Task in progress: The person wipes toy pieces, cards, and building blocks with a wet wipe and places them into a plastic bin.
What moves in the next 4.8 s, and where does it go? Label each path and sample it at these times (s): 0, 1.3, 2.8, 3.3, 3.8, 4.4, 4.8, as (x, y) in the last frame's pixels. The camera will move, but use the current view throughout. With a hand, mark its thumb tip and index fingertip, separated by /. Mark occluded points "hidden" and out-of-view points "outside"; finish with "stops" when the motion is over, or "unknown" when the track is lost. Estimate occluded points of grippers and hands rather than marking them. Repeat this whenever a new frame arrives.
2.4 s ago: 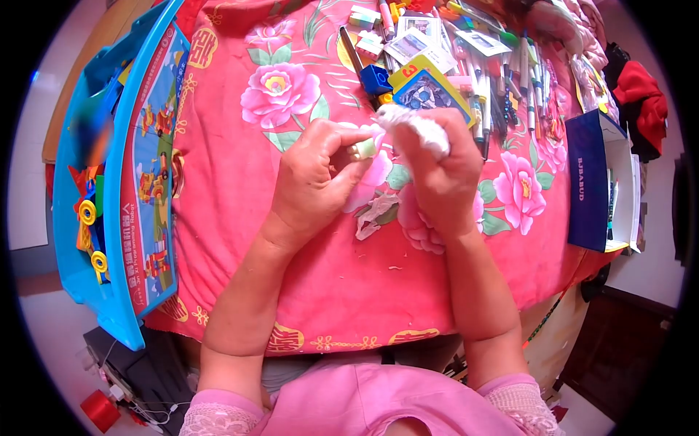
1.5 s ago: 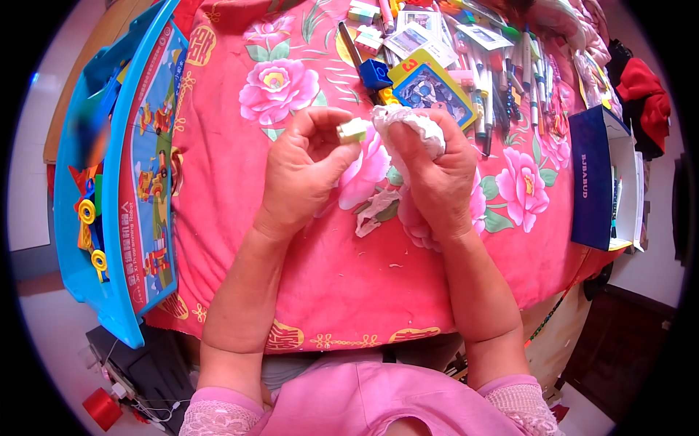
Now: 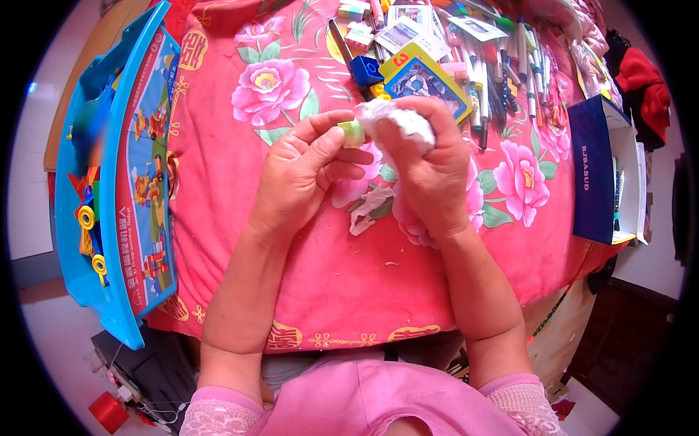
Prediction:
crumpled white wet wipe: (398, 121) (363, 147) (397, 124) (394, 121) (393, 126) (377, 132) (361, 140)
small light green block: (351, 133) (339, 127) (356, 137) (350, 131) (353, 139) (338, 122) (264, 44)
left hand: (335, 131)/(353, 115) (328, 124)/(335, 113) (346, 149)/(354, 114) (343, 144)/(349, 111) (358, 153)/(353, 130) (331, 128)/(336, 107) (264, 64)/(251, 26)
right hand: (377, 130)/(390, 113) (362, 156)/(368, 134) (387, 120)/(385, 120) (389, 118)/(387, 113) (376, 135)/(382, 122) (366, 141)/(372, 131) (355, 143)/(361, 133)

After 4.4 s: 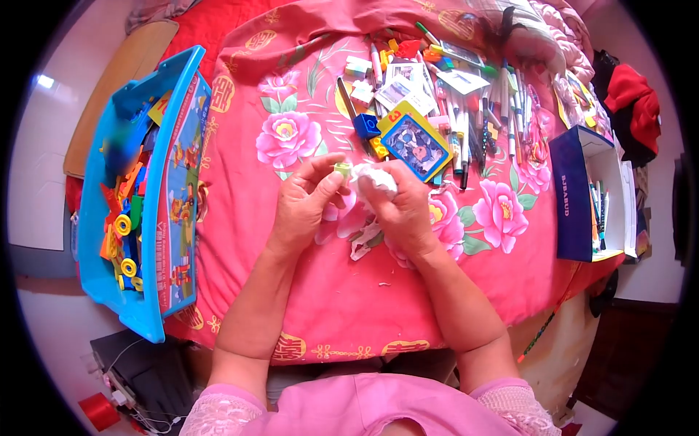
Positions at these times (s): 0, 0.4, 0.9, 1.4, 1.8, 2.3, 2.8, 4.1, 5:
crumpled white wet wipe: (372, 179) (360, 184) (364, 179) (361, 179) (361, 183) (395, 162) (353, 197) (383, 177) (382, 175)
small light green block: (343, 170) (296, 122) (144, 110) hidden hidden hidden hidden hidden hidden
pink and green block piece: (362, 95) (362, 95) (362, 95) (367, 93) (337, 119) (342, 173) (350, 173) (344, 176) (343, 184)
left hand: (337, 175)/(342, 159) (297, 138)/(287, 106) (141, 109)/(133, 106) (370, 94)/(374, 74) (346, 124)/(336, 111) (341, 178)/(341, 164) (338, 183)/(349, 166) (333, 181)/(345, 167) (350, 192)/(353, 169)
right hand: (364, 185)/(368, 177) (356, 187)/(360, 179) (359, 185)/(367, 179) (359, 186)/(367, 180) (358, 189)/(365, 179) (388, 161)/(397, 153) (354, 207)/(353, 191) (379, 176)/(381, 168) (362, 189)/(366, 177)

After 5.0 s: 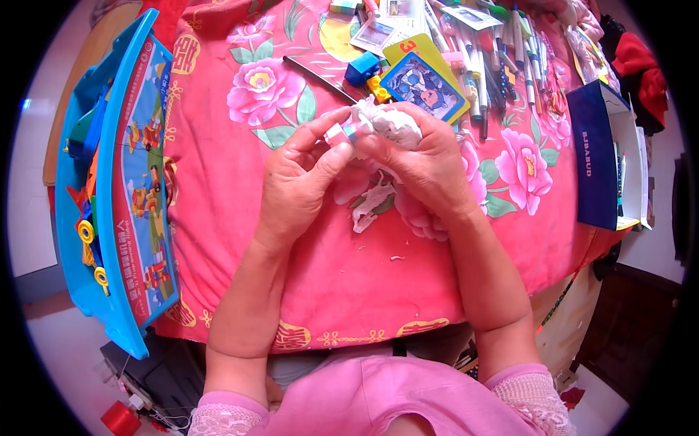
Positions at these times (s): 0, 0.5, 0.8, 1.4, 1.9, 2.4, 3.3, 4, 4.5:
crumpled white wet wipe: (389, 121) (401, 120) (392, 121) (378, 135) (394, 122) (399, 120) (382, 129) (385, 127) (392, 125)
pink and green block piece: (336, 136) (319, 132) (323, 151) (317, 155) (321, 165) (311, 152) (308, 148) (314, 154) (308, 154)
light blue, cream and pink block piece: (354, 129) (367, 127) (357, 135) (340, 140) (351, 153) (342, 132) (343, 139) (355, 147) (352, 144)
left hand: (347, 146)/(349, 115) (312, 133)/(328, 105) (354, 157)/(352, 115) (350, 153)/(347, 122) (360, 180)/(347, 135) (345, 146)/(344, 120) (338, 143)/(343, 109) (347, 154)/(343, 114) (345, 157)/(339, 106)
right hand: (364, 140)/(367, 124) (381, 129)/(374, 132) (377, 125)/(367, 136) (371, 149)/(370, 122) (379, 140)/(390, 118) (389, 119)/(393, 112) (367, 136)/(370, 127) (375, 132)/(375, 124) (383, 126)/(382, 122)

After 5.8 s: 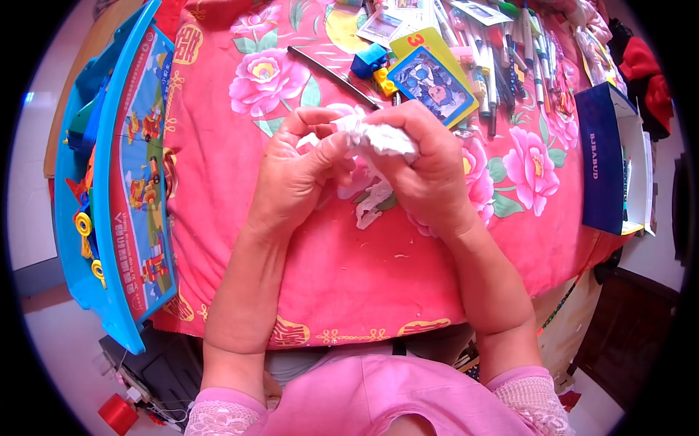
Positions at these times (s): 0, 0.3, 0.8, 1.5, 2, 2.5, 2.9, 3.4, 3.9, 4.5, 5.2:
crumpled white wet wipe: (380, 137) (400, 118) (408, 107) (374, 126) (369, 126) (385, 116) (394, 112) (391, 118) (402, 105) (386, 127) (389, 121)
pink and green block piece: (308, 141) (307, 140) (331, 170) (132, 167) (37, 178) (310, 139) (332, 139) (342, 132) (369, 148) (357, 149) (355, 139)
light blue, cream and pink block piece: (345, 126) (343, 125) (351, 146) (315, 113) (45, 126) hidden hidden hidden hidden hidden hidden
left hand: (338, 131)/(340, 113) (336, 129)/(336, 114) (328, 117)/(347, 126) (298, 108)/(311, 89) unknown
right hand: (371, 145)/(372, 120) (384, 122)/(390, 107) (393, 119)/(401, 105) (366, 136)/(370, 120) (364, 134)/(368, 116) (372, 123)/(378, 114) (386, 117)/(398, 102) (383, 124)/(391, 105) (394, 114)/(399, 97) (380, 131)/(380, 117) (377, 121)/(377, 114)

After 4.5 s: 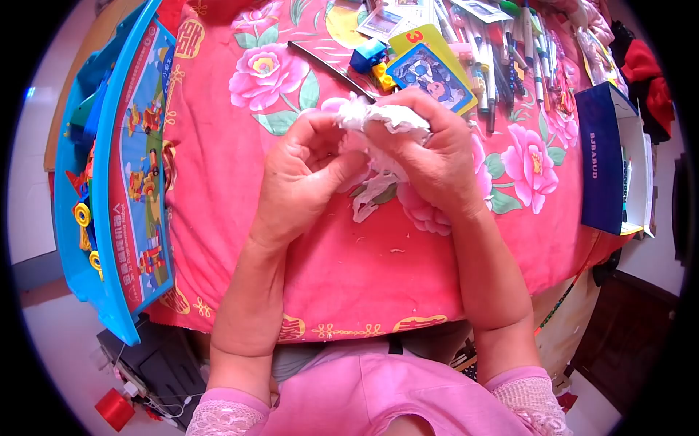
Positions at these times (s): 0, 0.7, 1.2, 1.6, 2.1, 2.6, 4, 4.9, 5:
crumpled white wet wipe: (382, 120) (386, 114) (393, 112) (378, 123) (375, 131) (378, 129) (383, 125) (372, 147) (355, 159)
pink and green block piece: (354, 142) (352, 132) (351, 129) (342, 128) (330, 116) (346, 135) (337, 124) (309, 113) (308, 110)
left hand: (356, 154)/(356, 119) (329, 132)/(345, 109) (339, 136)/(345, 107) (329, 130)/(339, 108) (322, 119)/(328, 102) (348, 137)/(355, 122) (324, 120)/(335, 97) (296, 113)/(302, 91) (290, 111)/(299, 87)
right hand: (376, 124)/(377, 110) (374, 114)/(374, 107) (376, 115)/(383, 104) (363, 131)/(370, 117) (361, 143)/(370, 119) (369, 136)/(379, 120) (366, 135)/(372, 113) (366, 162)/(359, 140) (360, 164)/(352, 144)

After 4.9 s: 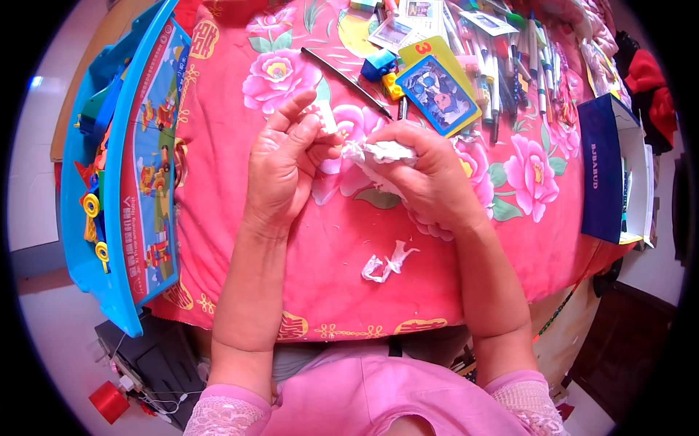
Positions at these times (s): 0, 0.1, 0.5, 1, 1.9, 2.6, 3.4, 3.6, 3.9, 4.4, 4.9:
crumpled white wet wipe: (381, 153) (364, 164) (355, 166) (352, 150) (350, 159) (371, 144) (387, 137) (384, 142) (395, 132) (391, 134) (380, 149)
pink and green block piece: (322, 118) (321, 115) (320, 114) (134, 145) hidden hidden hidden hidden hidden hidden hidden
blue square building block: (379, 64) (379, 64) (379, 64) (379, 64) (379, 64) (330, 129) (329, 133) (338, 143) (335, 132) (354, 132) (353, 152)
left hand: (310, 118)/(316, 96) (305, 115)/(313, 93) (305, 113)/(315, 92) (141, 187)/(122, 133) (360, 84)/(348, 50) (303, 125)/(325, 104) (295, 118)/(332, 102) (304, 126)/(341, 114) (309, 117)/(336, 111) (352, 143)/(345, 108) (358, 168)/(362, 131)
right hand: (374, 167)/(369, 146) (369, 169)/(362, 150) (360, 174)/(355, 152) (357, 157)/(352, 142) (350, 172)/(356, 149) (364, 153)/(363, 132) (371, 137)/(374, 132) (366, 144)/(368, 136) (379, 126)/(379, 122) (372, 140)/(381, 127) (373, 157)/(376, 140)

